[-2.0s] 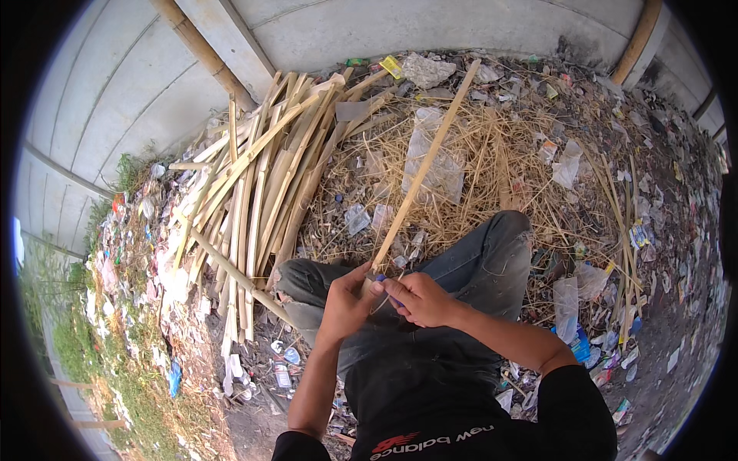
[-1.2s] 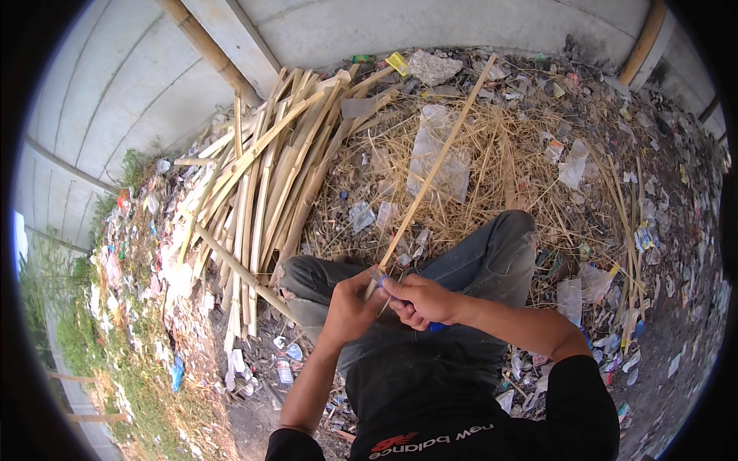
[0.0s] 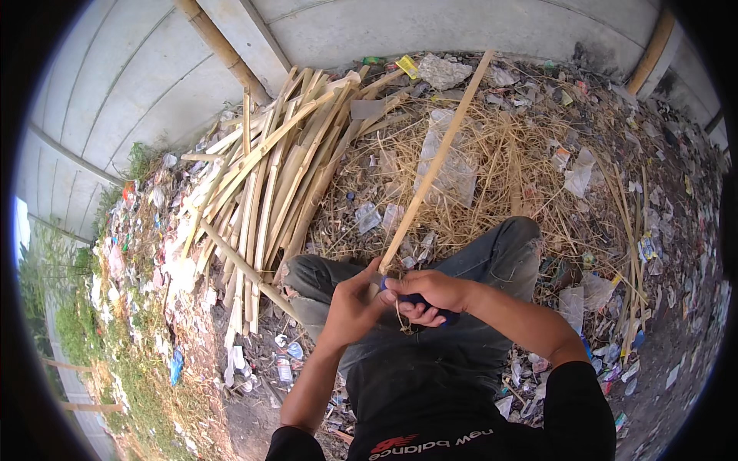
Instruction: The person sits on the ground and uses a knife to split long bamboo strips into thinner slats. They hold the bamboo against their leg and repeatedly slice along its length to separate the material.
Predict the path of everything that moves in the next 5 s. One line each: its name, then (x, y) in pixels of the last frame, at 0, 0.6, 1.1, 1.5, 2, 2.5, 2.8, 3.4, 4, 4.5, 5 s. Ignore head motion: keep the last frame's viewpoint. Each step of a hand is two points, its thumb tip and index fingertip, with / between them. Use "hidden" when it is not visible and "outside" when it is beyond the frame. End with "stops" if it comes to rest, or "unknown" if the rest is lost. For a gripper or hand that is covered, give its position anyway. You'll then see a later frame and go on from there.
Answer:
long flat bamboo strip: (431, 173) (416, 171) (415, 166) (430, 172) (446, 183) (452, 185) (459, 185) (448, 182) (451, 190) (441, 183) (435, 181)
blue-handled knife: (407, 296) (404, 290) (400, 289) (427, 253) (414, 291) (420, 308) (419, 306) (412, 299) (400, 307) (424, 271) (425, 260)
left hand: (395, 293)/(381, 262) (392, 284)/(381, 253) (392, 283)/(389, 275) (393, 289)/(374, 256) (395, 294)/(383, 262) (401, 301)/(387, 261) (402, 302)/(390, 262) (399, 293)/(381, 266) (393, 292)/(380, 272) (394, 295)/(394, 274) (396, 287)/(382, 258)
right hand: (387, 275)/(401, 307) (388, 270)/(411, 303) (386, 268)/(395, 299) (397, 264)/(405, 264) (397, 288)/(405, 280) (404, 286)/(420, 319) (401, 282)/(420, 313) (400, 278)/(412, 312) (390, 285)/(396, 310) (413, 259)/(419, 286) (396, 273)/(402, 273)

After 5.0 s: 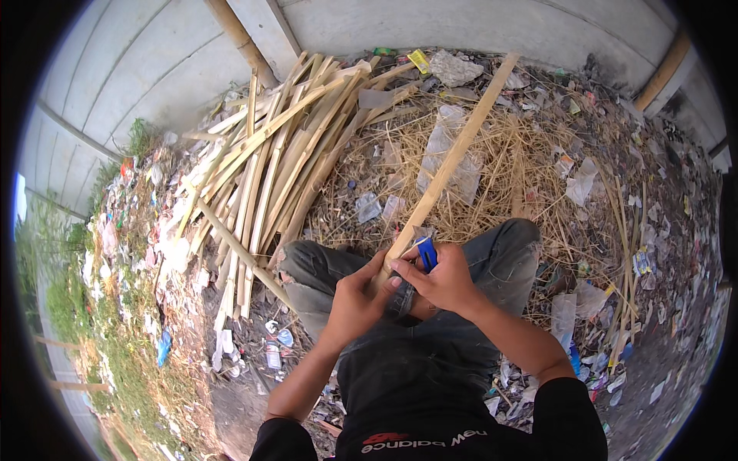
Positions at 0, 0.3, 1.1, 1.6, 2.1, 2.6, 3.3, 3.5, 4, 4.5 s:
long flat bamboo strip: (443, 175) (443, 182) (437, 177) (420, 173) (452, 178) (448, 178) (440, 181) (439, 178) (433, 176) (435, 183)
blue-handled knife: (428, 254) (417, 272) (426, 249) (416, 259) (402, 278) (401, 279) (397, 279) stops
left hand: (396, 279)/(383, 249) (398, 280)/(387, 253) (381, 283)/(391, 273) (368, 269)/(387, 264) (378, 276)/(386, 256) (377, 275)/(384, 255) (393, 287)/(382, 264) (393, 286)/(384, 268) (389, 278)/(380, 266) (388, 281)/(383, 271)
right hand: (398, 264)/(403, 265) (397, 270)/(405, 267) (422, 259)/(427, 260) (416, 267)/(419, 266) (401, 286)/(419, 292) (399, 285)/(420, 295) (396, 286)/(421, 295) (399, 286)/(417, 297) (395, 283)/(409, 292) (394, 287)/(410, 287)

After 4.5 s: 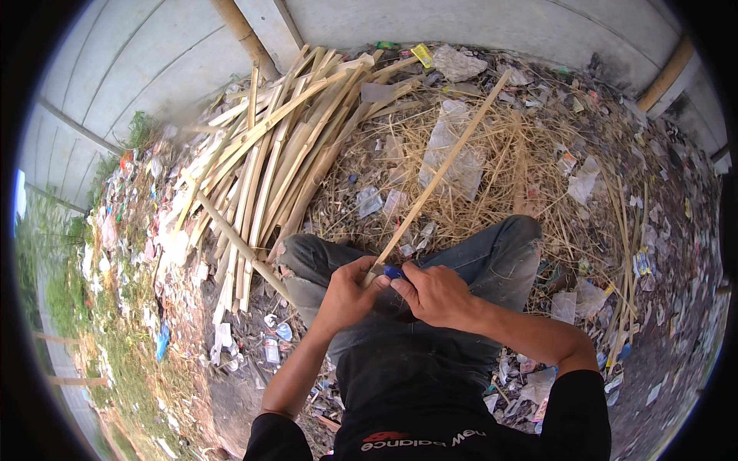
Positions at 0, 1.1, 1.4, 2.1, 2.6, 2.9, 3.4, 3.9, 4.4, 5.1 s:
long flat bamboo strip: (437, 177) (431, 176) (433, 178) (439, 180) (433, 180) (428, 178) (412, 246) (420, 211) (395, 246) (409, 240)
blue-handled knife: (393, 272) (390, 272) (390, 272) (402, 263) (398, 274) (394, 261) (531, 142) (396, 276) (433, 240) (408, 273)
left hand: (389, 276)/(383, 266) (386, 276)/(374, 267) (388, 278)/(375, 272) (386, 279)/(381, 271) (382, 283)/(382, 281) (383, 276)/(385, 285) (370, 313)/(378, 323) (384, 287)/(392, 302) (374, 301)/(386, 318) (384, 298)/(390, 315)
right hand: (394, 282)/(411, 282) (391, 281)/(409, 284) (392, 281)/(408, 282) (407, 263)/(423, 258) (398, 281)/(418, 276) (392, 271)/(410, 259) (525, 143)/(525, 162) (392, 285)/(415, 278) (428, 246)/(449, 252) (410, 270)/(432, 270)

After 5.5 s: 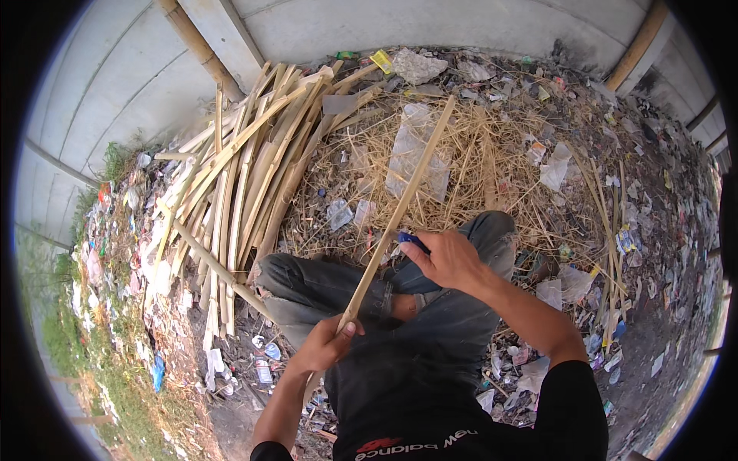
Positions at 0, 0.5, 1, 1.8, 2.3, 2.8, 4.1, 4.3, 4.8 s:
long flat bamboo strip: (383, 245) (387, 242) (395, 249) (397, 259) (392, 256) (380, 260) (381, 251) (382, 249) (378, 262)
blue-handled knife: (409, 240) (390, 277) (423, 246) (398, 283) (472, 175) (521, 187) (401, 245) (372, 303) (484, 170)
left hand: (353, 325)/(359, 335) (354, 317)/(350, 319) (359, 321)/(353, 319) (365, 320)/(359, 317) (350, 318)/(343, 313) (335, 343)/(330, 342) (353, 312)/(351, 305) (354, 310)/(354, 304) (342, 323)/(338, 314)
right hand: (406, 244)/(423, 246) (388, 278)/(408, 274) (413, 251)/(426, 256) (390, 286)/(411, 280) (462, 178)/(472, 192) (519, 175)/(509, 193) (387, 260)/(405, 264) (368, 307)/(392, 301) (466, 176)/(474, 203)

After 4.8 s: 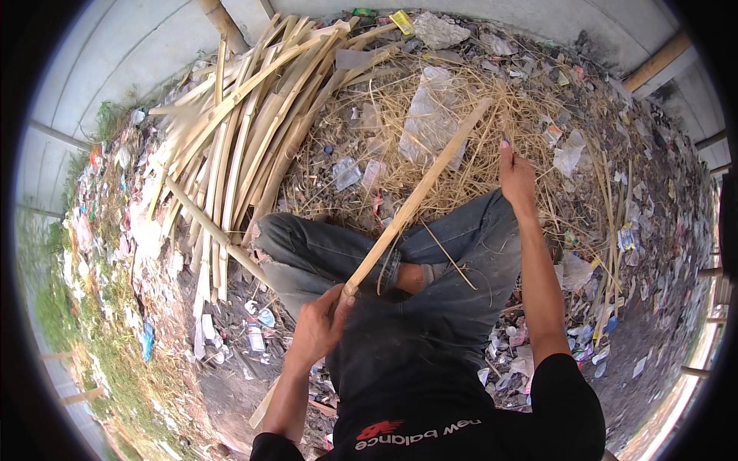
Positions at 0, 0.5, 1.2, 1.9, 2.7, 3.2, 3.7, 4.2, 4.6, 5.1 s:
long flat bamboo strip: (392, 230) (383, 212) (391, 226) (374, 212) (381, 237) (375, 228) (338, 216) (344, 203) (259, 178) (394, 148)
blue-handled knife: (506, 144) (404, 236) (424, 213) (475, 159) (489, 147) (384, 236) (472, 157) (393, 230) (439, 214) (423, 201)
left hand: (350, 296)/(345, 285) (354, 277)/(349, 268) (353, 293)/(348, 285) (344, 277)/(356, 281) (341, 297)/(356, 308) (351, 273)/(363, 286) (332, 293)/(336, 297) (355, 247)/(357, 264) (285, 209)/(278, 214) (359, 236)/(355, 222)
right hand: (488, 148)/(492, 176) (396, 244)/(415, 243) (420, 214)/(432, 218) (470, 160)/(478, 183) (481, 146)/(486, 171) (378, 241)/(402, 244) (465, 157)/(475, 175) (387, 240)/(406, 236) (431, 219)/(447, 228) (399, 212)/(408, 207)

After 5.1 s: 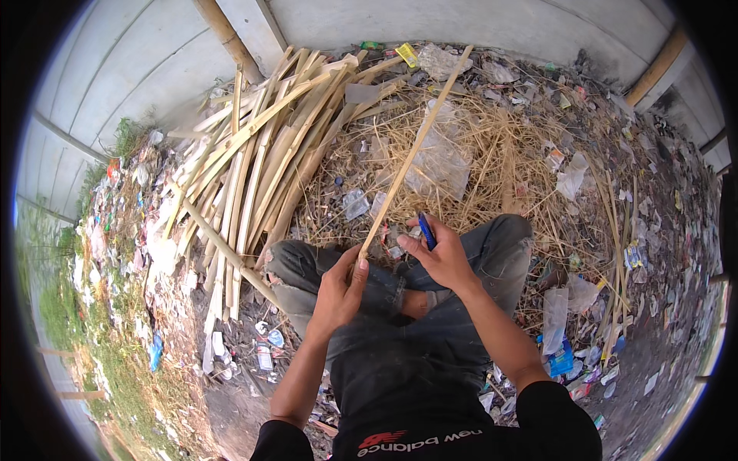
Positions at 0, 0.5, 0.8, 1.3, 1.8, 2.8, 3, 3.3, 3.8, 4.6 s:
long flat bamboo strip: (399, 180) (441, 182) (444, 185) (427, 233) (410, 244) (379, 261) (368, 277) (364, 281) (361, 282) (349, 291)
blue-handled knife: (426, 229) (432, 236) (451, 218) (523, 172) (485, 192) (405, 257) (462, 192) (412, 249) (405, 257) (415, 224)
left hand: (365, 261)/(362, 248) (383, 281)/(380, 264) (381, 289)/(379, 270) (361, 314)/(358, 293) (376, 294)/(376, 278) (374, 275)/(364, 264) (363, 288)/(354, 277) (358, 289)/(351, 279) (356, 287)/(357, 284) (345, 286)/(357, 299)
right hand: (403, 239)/(412, 234) (400, 254)/(402, 237) (413, 230)/(417, 224) (496, 164)/(488, 175) (450, 200)/(448, 202) (398, 265)/(420, 264) (446, 201)/(458, 212) (411, 244)/(426, 243) (399, 261)/(415, 261) (404, 229)/(423, 233)

